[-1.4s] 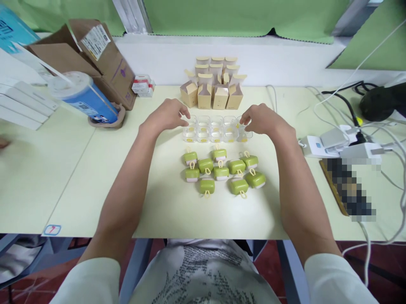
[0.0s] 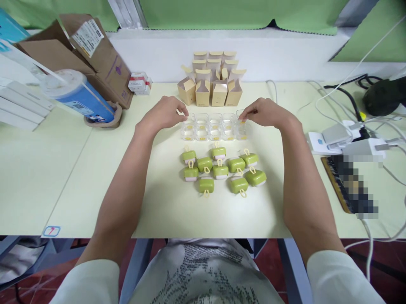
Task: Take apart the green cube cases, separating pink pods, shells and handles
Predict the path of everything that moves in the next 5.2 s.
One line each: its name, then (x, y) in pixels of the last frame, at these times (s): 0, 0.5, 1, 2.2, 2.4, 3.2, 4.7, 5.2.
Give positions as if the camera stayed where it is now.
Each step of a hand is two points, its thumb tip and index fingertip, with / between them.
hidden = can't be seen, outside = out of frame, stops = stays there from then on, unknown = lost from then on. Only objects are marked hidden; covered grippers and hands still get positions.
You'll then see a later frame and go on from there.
green cube case: (189, 157) (189, 157) (189, 157) (190, 150) stops
green cube case: (219, 153) (219, 153) (219, 153) (206, 146) (203, 148) (205, 146) (206, 148) (206, 149)
green cube case: (204, 164) (204, 164) (204, 164) (204, 164) (204, 164) (203, 160) (219, 146) (219, 147)
left hand: (183, 117)/(187, 117) (184, 118)/(188, 119) (187, 118)/(192, 119) (187, 150)/(191, 146) (179, 127)/(184, 122) (185, 116)/(186, 106) (194, 147)/(192, 147) (202, 144)/(201, 147)
right hand: (250, 116)/(239, 121) (249, 119)/(241, 124) (249, 109)/(234, 113) (210, 147)/(205, 146) (210, 146)/(203, 146) (205, 161)/(204, 157) (218, 149)/(219, 147) (239, 146)/(235, 143)

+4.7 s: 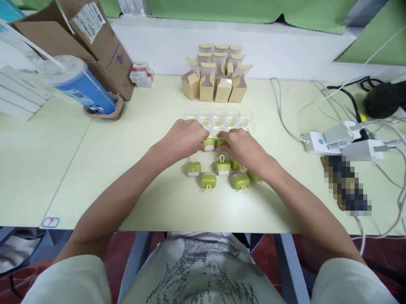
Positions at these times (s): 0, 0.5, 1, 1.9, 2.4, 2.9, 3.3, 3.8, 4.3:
green cube case: (236, 164) (236, 164) (250, 159) (239, 149) (237, 147) stops
green cube case: (254, 155) (254, 155) (256, 156) (253, 151) (248, 147) (249, 148) stops
green cube case: (208, 180) (208, 180) (208, 180) (208, 180) (208, 180) (209, 181) (210, 174) (208, 171) (206, 173)
left hand: (197, 143)/(195, 143) (205, 140)/(204, 143) (234, 164)/(233, 171) (239, 148)/(233, 149) (236, 144)/(234, 145) (214, 183)/(216, 177) (210, 179)/(209, 169) (202, 177)/(203, 167) (206, 180)/(208, 168)
right hand: (220, 146)/(221, 144) (243, 144)/(238, 141) (257, 159)/(250, 154) (259, 153)/(249, 150) (255, 146)/(246, 146) unknown

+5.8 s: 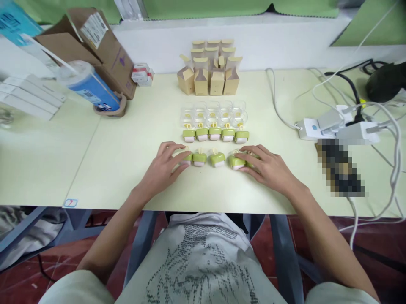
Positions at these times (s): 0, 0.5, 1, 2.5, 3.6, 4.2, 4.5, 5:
green cube case: (186, 158) (183, 156) (183, 156) (187, 152) stops
green cube case: (237, 161) (231, 158) (233, 155) hidden (230, 152) stops
green cube case: (250, 158) (248, 157) (246, 156) (245, 154) (245, 154) (244, 150) (243, 149) (247, 149)
left hand: (186, 163)/(189, 154) (217, 158)/(218, 157) (221, 156)/(225, 151) (190, 155)/(190, 147) (177, 138)/(182, 138) (191, 150)/(191, 145) (199, 156)/(196, 145) (215, 159)/(217, 149)
right hand: (239, 166)/(234, 156) (234, 158)/(232, 152) (244, 159)/(242, 150) (205, 154)/(202, 151) (243, 133)/(240, 127) (244, 152)/(238, 147) (241, 151)/(239, 141) (231, 156)/(229, 144)

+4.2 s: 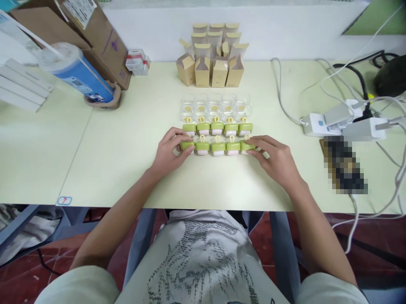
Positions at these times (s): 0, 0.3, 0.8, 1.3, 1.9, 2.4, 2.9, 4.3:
green cube case: (187, 146) (187, 148) (185, 146) hidden hidden (185, 148) (187, 156) (209, 163)
pink pod: hidden hidden hidden hidden hidden hidden (194, 157) (217, 163)
left hand: (191, 146)/(192, 141) (200, 152)/(197, 141) (217, 155)/(219, 145) (218, 152)/(218, 139) (217, 152)/(216, 142) (189, 154)/(187, 143) (192, 160)/(188, 152) (207, 159)/(211, 162)
right hand: (248, 148)/(241, 143) (244, 148)/(242, 137) (234, 153)/(232, 139) (233, 150)/(231, 139) (236, 150)/(237, 136) (247, 151)/(246, 159) (198, 173)/(193, 156) (216, 165)/(214, 159)

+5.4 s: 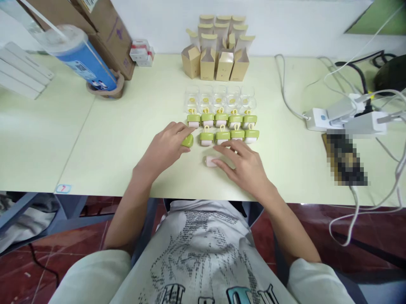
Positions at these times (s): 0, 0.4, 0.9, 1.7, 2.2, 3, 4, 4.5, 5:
green cube case: (207, 139) (205, 139) (206, 137) (222, 140) (215, 150) (211, 137) (204, 141) (206, 137) (207, 134)
pink pod: hidden hidden hidden (227, 141) (219, 153) (237, 148) (226, 157) stops
left hand: (185, 146)/(195, 130) (192, 142)/(195, 136) (190, 135)/(194, 132) (220, 150)/(230, 128) (212, 153)/(226, 138) (210, 146)/(218, 132) (199, 144)/(206, 137) (192, 140)/(197, 135) (195, 142)/(200, 131)
right hand: (212, 160)/(212, 150) (213, 138)/(209, 137) (208, 136)/(205, 136) (227, 148)/(220, 132) (226, 159)/(212, 146) (228, 154)/(229, 142) (208, 136)/(204, 136) (207, 133)/(205, 134) (207, 133)/(204, 128)

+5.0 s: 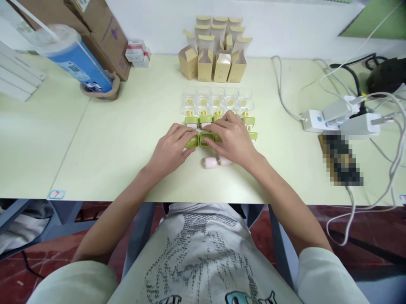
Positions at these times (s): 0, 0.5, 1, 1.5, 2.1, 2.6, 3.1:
green cube case: (222, 140) (222, 140) (224, 141) (250, 132) (221, 147) (216, 154) (201, 139)
pink pod: hidden hidden hidden (245, 139) (229, 147) (227, 152) (246, 155)
left hand: (194, 145)/(199, 135) (199, 146)/(204, 132) (220, 139)/(220, 139) (232, 140)/(232, 127) (220, 150)/(228, 145) (215, 150)/(225, 145) (202, 144)/(208, 123)
right hand: (206, 136)/(203, 131) (224, 135)/(220, 129) (237, 139)/(232, 134) (235, 143)/(242, 119) (228, 151)/(223, 135) (223, 156)/(221, 142) (240, 157)/(237, 148)

